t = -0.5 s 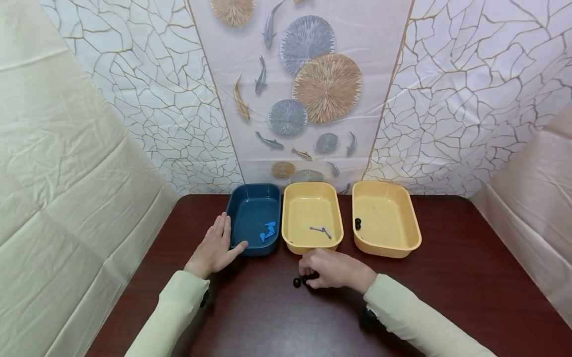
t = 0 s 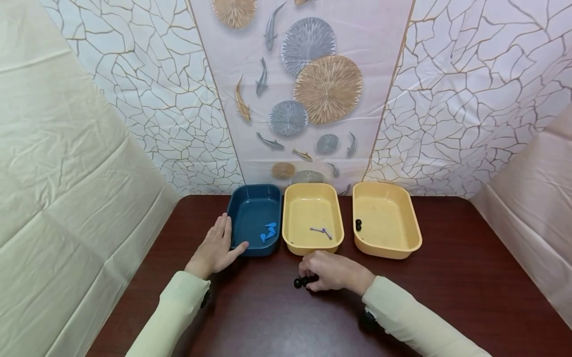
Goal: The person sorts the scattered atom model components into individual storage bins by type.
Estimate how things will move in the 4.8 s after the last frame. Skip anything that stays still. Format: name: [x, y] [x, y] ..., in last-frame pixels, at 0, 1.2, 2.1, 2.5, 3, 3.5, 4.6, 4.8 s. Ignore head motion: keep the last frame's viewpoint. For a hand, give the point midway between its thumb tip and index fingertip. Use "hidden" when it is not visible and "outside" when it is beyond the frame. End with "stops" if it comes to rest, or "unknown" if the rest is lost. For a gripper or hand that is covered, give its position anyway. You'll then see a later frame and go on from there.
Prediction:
black atom model ball: [305, 281] [356, 234] [385, 227] [398, 241] stops
right hand: [310, 282] [359, 234] [386, 228] [388, 221] [372, 220] [343, 233] [301, 274] [300, 278]

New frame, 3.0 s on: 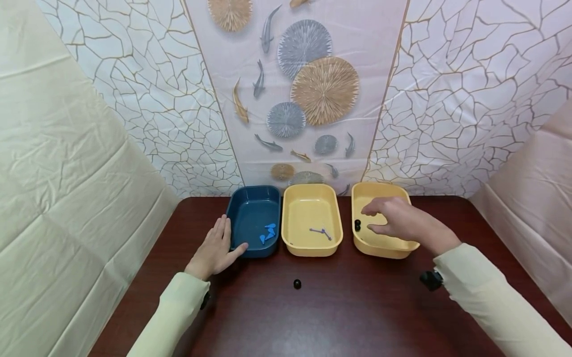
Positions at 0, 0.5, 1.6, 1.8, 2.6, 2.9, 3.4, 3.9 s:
black atom model ball: [298, 284] [298, 284] [298, 284] [296, 284] [298, 270] [303, 260] [325, 245] [360, 231]
right hand: [370, 220] [342, 233] [300, 274] [299, 279] [302, 272] [308, 261] [329, 245] [364, 233]

